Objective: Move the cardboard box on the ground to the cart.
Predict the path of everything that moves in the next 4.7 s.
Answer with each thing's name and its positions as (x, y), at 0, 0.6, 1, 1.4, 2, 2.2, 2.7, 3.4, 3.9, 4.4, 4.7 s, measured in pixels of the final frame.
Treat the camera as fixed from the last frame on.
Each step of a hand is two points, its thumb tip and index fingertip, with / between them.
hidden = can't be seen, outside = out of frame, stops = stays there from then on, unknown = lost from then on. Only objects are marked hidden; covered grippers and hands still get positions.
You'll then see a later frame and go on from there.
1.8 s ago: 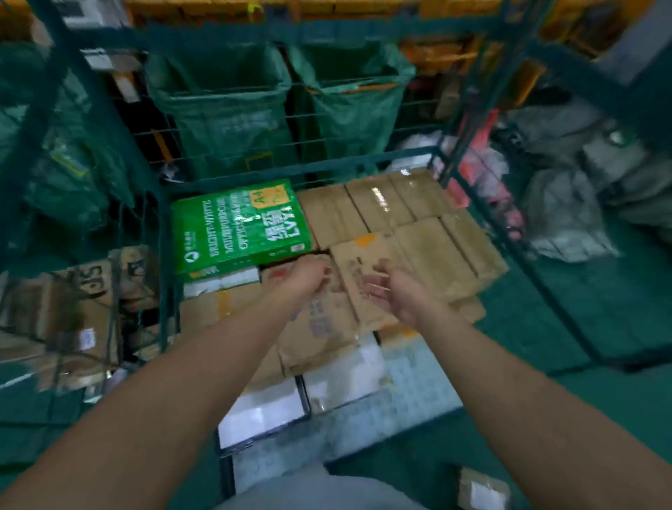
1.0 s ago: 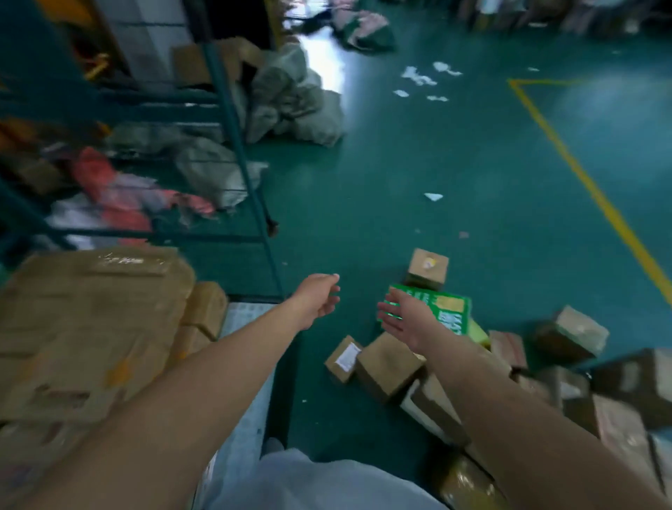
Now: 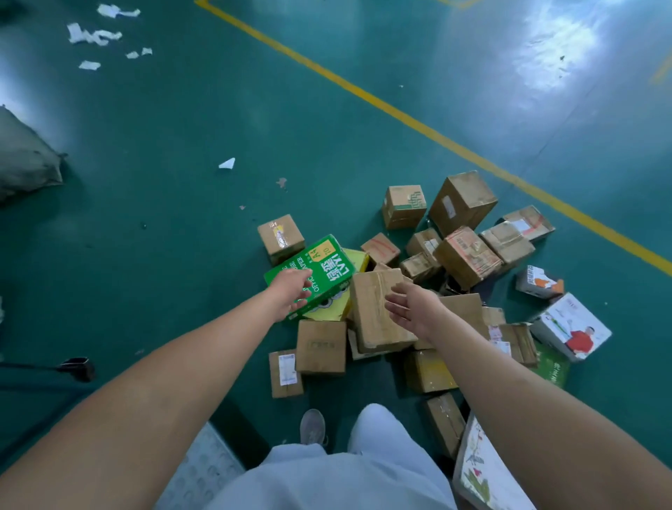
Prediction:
green A4 office paper box: (313, 273) (313, 273) (313, 273) (307, 271) (310, 275) (311, 273) (288, 275) (232, 288) (154, 411) outside outside
left hand: (309, 272)/(311, 277) (272, 261)/(273, 266) (270, 279)/(271, 283) (277, 295)/(275, 299) (287, 306)/(282, 314) (283, 303)/(277, 312) (242, 300)/(242, 306) (161, 348)/(173, 357) outside outside unknown
right hand: (398, 289)/(390, 292) (356, 239)/(352, 244) (335, 262)/(334, 265) (330, 274)/(335, 271) (344, 274)/(359, 269) (342, 271)/(357, 269) (317, 254)/(334, 254) (286, 242)/(297, 246) (212, 320)/(226, 319) outside outside

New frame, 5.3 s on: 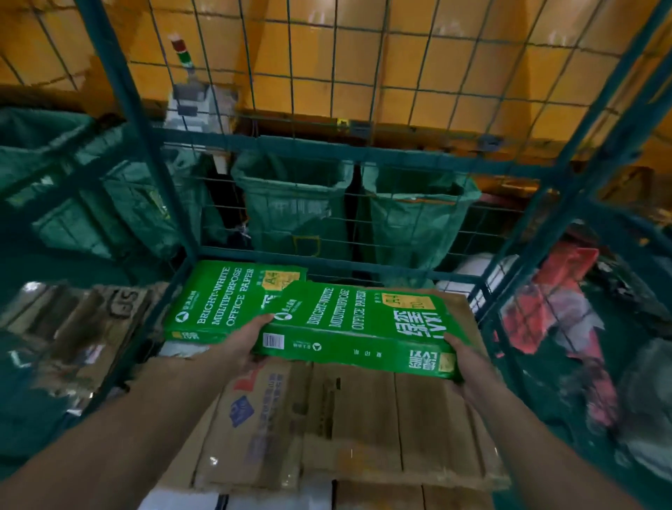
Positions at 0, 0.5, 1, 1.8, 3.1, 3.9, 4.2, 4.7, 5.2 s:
green A4 office paper box: (362, 324) (372, 307) (370, 306) (360, 330) stops
left hand: (275, 320)/(275, 335) (307, 313)/(296, 319) (311, 317)/(293, 315) (301, 349)/(286, 336) unknown
right hand: (440, 338)/(436, 347) (430, 327)/(425, 340) (421, 325)/(428, 337) (368, 353)/(370, 358) unknown

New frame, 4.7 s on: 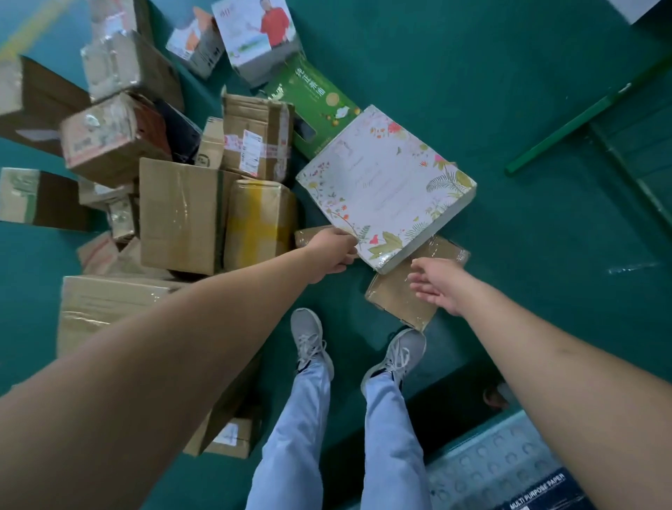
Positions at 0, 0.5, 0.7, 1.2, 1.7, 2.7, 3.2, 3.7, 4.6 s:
white floral gift box: (385, 187) (388, 188) (390, 188) (392, 194) (450, 194) outside outside hidden outside
left hand: (352, 242)/(353, 239) (373, 234)/(371, 234) (371, 228)/(371, 230) (350, 217)/(349, 219) (312, 183)/(291, 188) outside/(386, 460) outside unknown
right hand: (415, 264)/(411, 269) (400, 243)/(420, 251) (392, 234)/(423, 248) (392, 217)/(413, 229) (595, 258)/(563, 279) unknown

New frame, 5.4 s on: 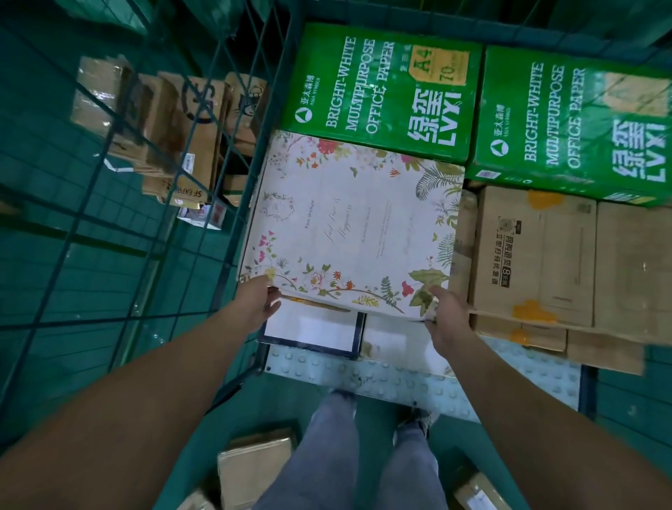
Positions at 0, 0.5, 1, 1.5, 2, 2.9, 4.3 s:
white floral gift box: (355, 224) (367, 234) (367, 234) (367, 234) (367, 234) hidden hidden
left hand: (270, 282)/(276, 286) (307, 290)/(310, 292) (330, 421)/(338, 400) outside outside outside outside
right hand: (425, 291)/(432, 293) (434, 292)/(431, 287) (423, 389)/(410, 375) outside outside outside outside

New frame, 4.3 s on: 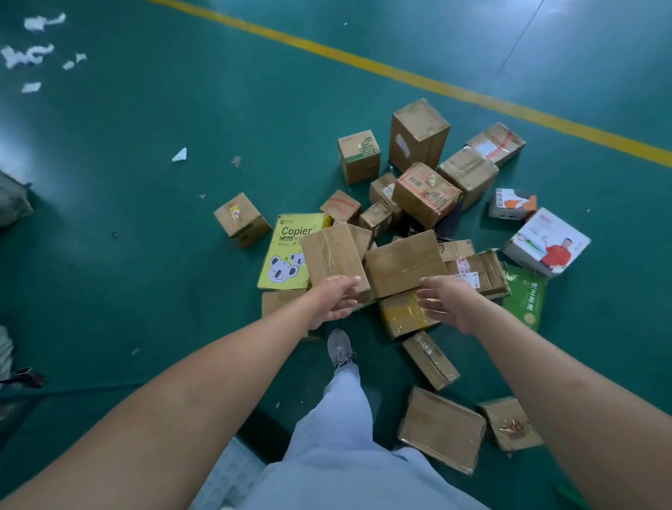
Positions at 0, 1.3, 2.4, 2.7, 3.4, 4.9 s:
left hand: (359, 278)/(359, 286) (305, 247)/(305, 254) (311, 261)/(299, 265) (316, 266)/(303, 271) (313, 267)/(305, 272) (279, 280)/(278, 283)
right hand: (422, 281)/(420, 286) (338, 243)/(340, 248) (344, 256)/(354, 252) (348, 263)/(358, 257) (336, 256)/(343, 249) (294, 268)/(314, 271)

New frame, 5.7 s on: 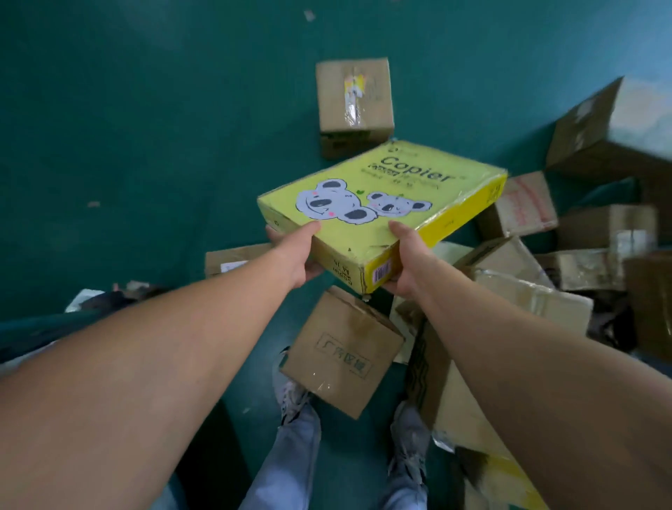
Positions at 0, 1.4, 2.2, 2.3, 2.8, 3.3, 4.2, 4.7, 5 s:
yellow koala Copier paper box: (383, 205) hidden hidden hidden hidden outside hidden hidden hidden

